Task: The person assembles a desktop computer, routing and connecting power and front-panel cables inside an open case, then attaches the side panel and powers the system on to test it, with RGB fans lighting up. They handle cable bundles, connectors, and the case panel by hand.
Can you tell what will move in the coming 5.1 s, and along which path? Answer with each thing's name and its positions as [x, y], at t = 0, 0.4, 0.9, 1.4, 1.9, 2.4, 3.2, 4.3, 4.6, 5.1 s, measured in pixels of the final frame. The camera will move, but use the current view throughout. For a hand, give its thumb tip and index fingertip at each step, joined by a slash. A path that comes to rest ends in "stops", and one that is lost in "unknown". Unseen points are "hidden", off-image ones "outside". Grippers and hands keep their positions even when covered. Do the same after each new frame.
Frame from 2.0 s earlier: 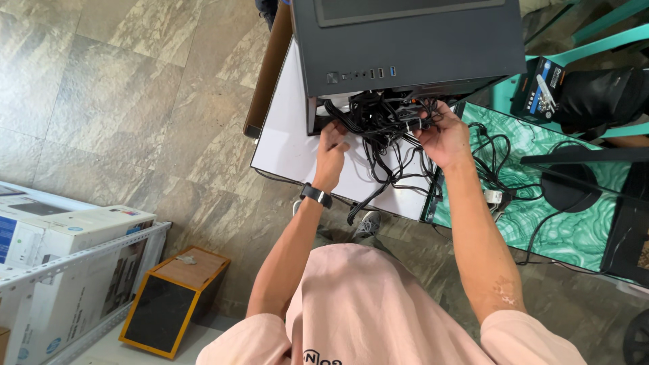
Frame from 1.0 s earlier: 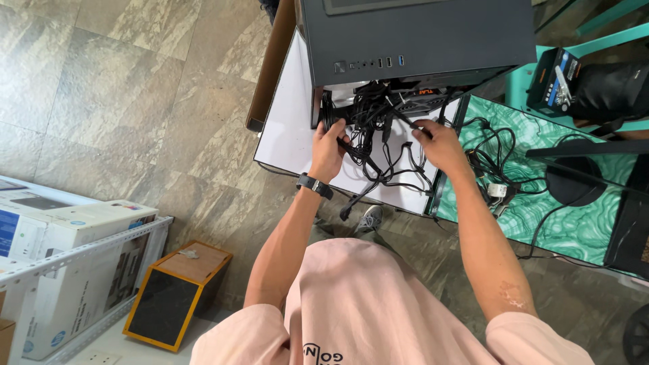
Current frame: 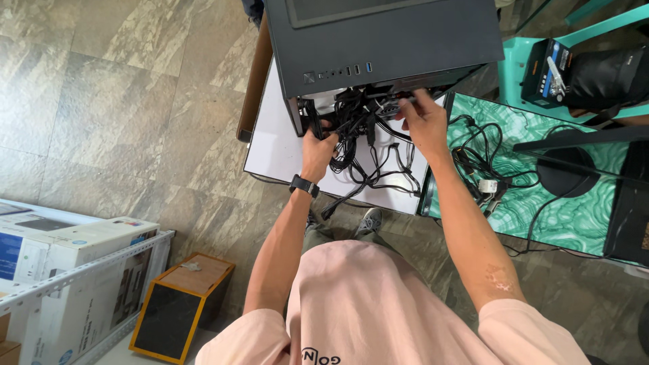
bundle of black PC cables: [349, 127] [349, 127] [351, 128] [356, 129] [351, 125] [346, 124] [353, 111] [356, 112] [359, 109] [354, 116]
black cable with Molex connector: [398, 169] [398, 169] [398, 169] [417, 158] [406, 168] [404, 149] [491, 104] [480, 128] [449, 140] [441, 135]
left hand: [338, 132]/[332, 123] [336, 133]/[333, 124] [327, 138]/[306, 125] [403, 125]/[405, 123] [367, 136]/[372, 130] [365, 137]/[371, 130] [364, 129]/[371, 125] [378, 124]/[384, 118] [386, 123]/[388, 118] [389, 122]/[390, 118]
right hand: [400, 102]/[403, 84] [399, 108]/[402, 94] [410, 110]/[407, 101] [423, 137]/[419, 125] [402, 158]/[400, 156] [400, 142]/[397, 136] [487, 108]/[483, 97] [477, 135]/[471, 125] [449, 144]/[443, 133] [445, 134]/[429, 126]

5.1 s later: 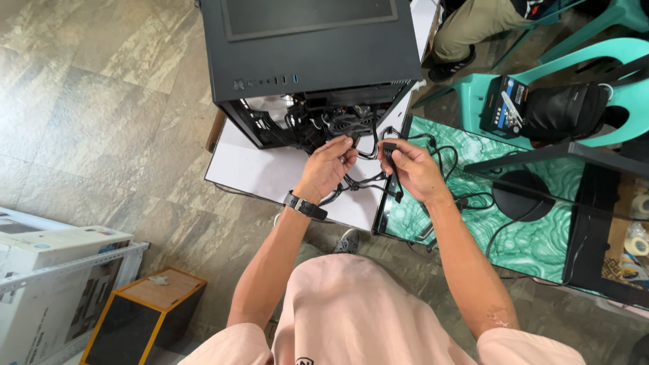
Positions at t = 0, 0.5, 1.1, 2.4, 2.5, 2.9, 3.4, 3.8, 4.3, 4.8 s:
black cable with Molex connector: [389, 154] [380, 151] [374, 155] [376, 160] [376, 160] [374, 161] [377, 162] [375, 166] [373, 160] [373, 159]
left hand: [346, 141]/[349, 137] [348, 141]/[353, 140] [351, 142]/[352, 148] [353, 149]/[363, 151] [353, 149]/[363, 151] [353, 148]/[365, 149] [353, 148]/[362, 150] [355, 150]/[364, 147] [357, 149]/[365, 146] [359, 149]/[359, 151]
right hand: [394, 153]/[381, 145] [373, 161]/[373, 143] [364, 165]/[367, 149] [370, 167]/[373, 152] [370, 167]/[373, 153] [370, 168]/[374, 152] [372, 169]/[379, 151] [378, 162]/[370, 164] [377, 154]/[372, 163] [377, 153]/[374, 163]

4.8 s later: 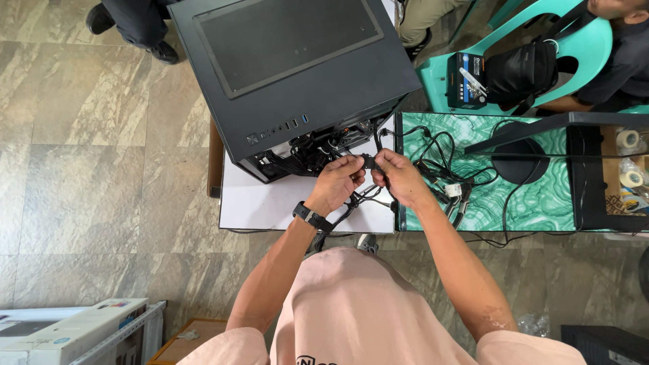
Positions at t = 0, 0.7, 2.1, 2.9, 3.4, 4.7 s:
black cable with Molex connector: [374, 164] [372, 165] [367, 166] [371, 140] [383, 133] [379, 143]
left hand: [359, 158]/[360, 161] [363, 161]/[364, 163] [357, 160]/[362, 161] [301, 194]/[306, 187] [317, 194]/[319, 185] [309, 177]/[303, 172]
right hand: [377, 157]/[377, 168] [374, 157]/[376, 168] [367, 176]/[364, 172] [370, 137]/[371, 137] [385, 126]/[388, 131] [379, 136]/[377, 146]

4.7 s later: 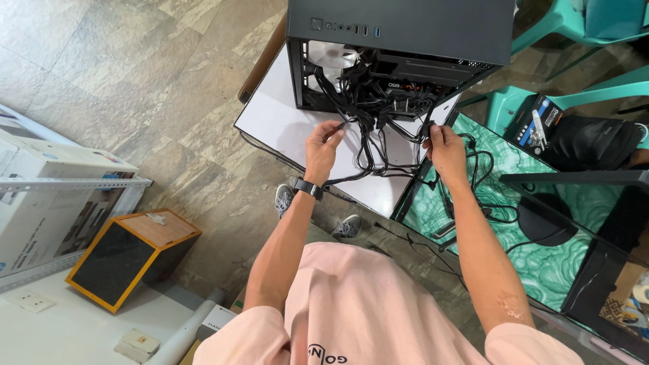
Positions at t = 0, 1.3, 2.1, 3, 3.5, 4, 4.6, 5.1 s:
bundle of black PC cables: [363, 117] [368, 121] [368, 121] [358, 122] [348, 131] [347, 131] [340, 125] [351, 124]
black cable with Molex connector: [428, 130] [425, 137] [426, 143] [434, 134] [437, 131] [423, 132] stops
left hand: [346, 125]/[343, 118] outside [382, 200]/[389, 212] [353, 132]/[351, 119] [330, 137]/[332, 126] [335, 133]/[334, 111] [343, 139]/[348, 109] [339, 143]/[344, 115]
right hand: [433, 122]/[425, 132] [421, 143]/[421, 146] [415, 153]/[423, 148] [428, 140]/[422, 143] [437, 130]/[429, 134] [407, 140]/[411, 137] [351, 124]/[354, 118] [375, 133]/[368, 131]

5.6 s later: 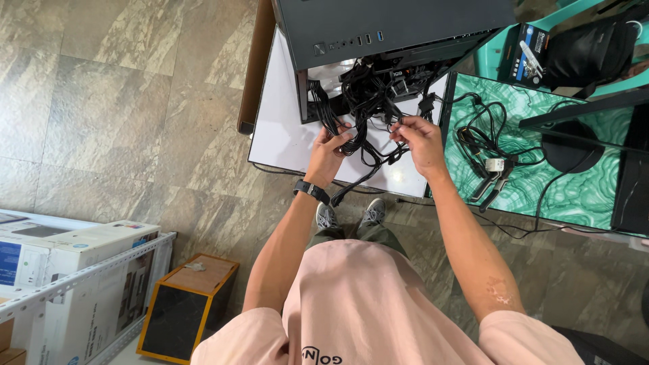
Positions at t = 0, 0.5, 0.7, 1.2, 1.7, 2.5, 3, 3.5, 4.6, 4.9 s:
bundle of black PC cables: [361, 120] [366, 117] [367, 118] [374, 111] stops
black power cord with white plug adapter: [494, 162] [494, 162] [494, 162] [494, 162] [507, 167] [516, 163] [543, 154] [558, 134] [488, 43] [486, 40]
left hand: [349, 131]/[345, 116] [334, 136]/[337, 116] [328, 146]/[332, 121] [375, 171]/[380, 171] [430, 185]/[436, 183] [476, 161]/[485, 149] [454, 137]/[451, 123] [467, 126]/[465, 114] [451, 61]/[448, 43] [462, 43]/[443, 16]
right hand: [400, 123]/[393, 118] [415, 119]/[410, 116] [408, 123]/[407, 115] [409, 160]/[406, 158] [491, 171]/[495, 160] [481, 165]/[479, 146] [463, 150]/[475, 138] [471, 141]/[470, 121] [420, 74]/[428, 64] [424, 72]/[427, 63]

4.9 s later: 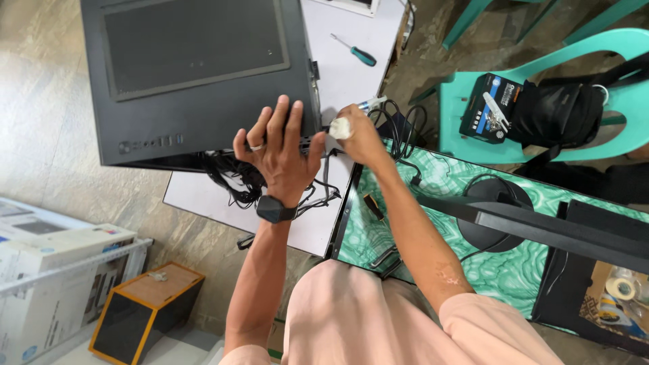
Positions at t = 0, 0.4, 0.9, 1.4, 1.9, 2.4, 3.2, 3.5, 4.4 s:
black power cord with white plug adapter: [342, 129] [340, 124] [343, 120] [355, 133] [389, 120] [318, 93] outside outside outside
left hand: [320, 129]/[297, 103] [304, 129]/[300, 107] [314, 128]/[308, 108] [324, 121]/[305, 101] [326, 117]/[306, 96] [343, 128]/[306, 63] outside outside outside
right hand: [335, 134]/[336, 126] [333, 136]/[339, 126] [335, 137]/[337, 128] [342, 136]/[362, 123] [385, 137]/[392, 128] [367, 101]/[367, 81] [338, 105]/[357, 89] [285, 139]/[320, 107] [230, 119]/[266, 104]

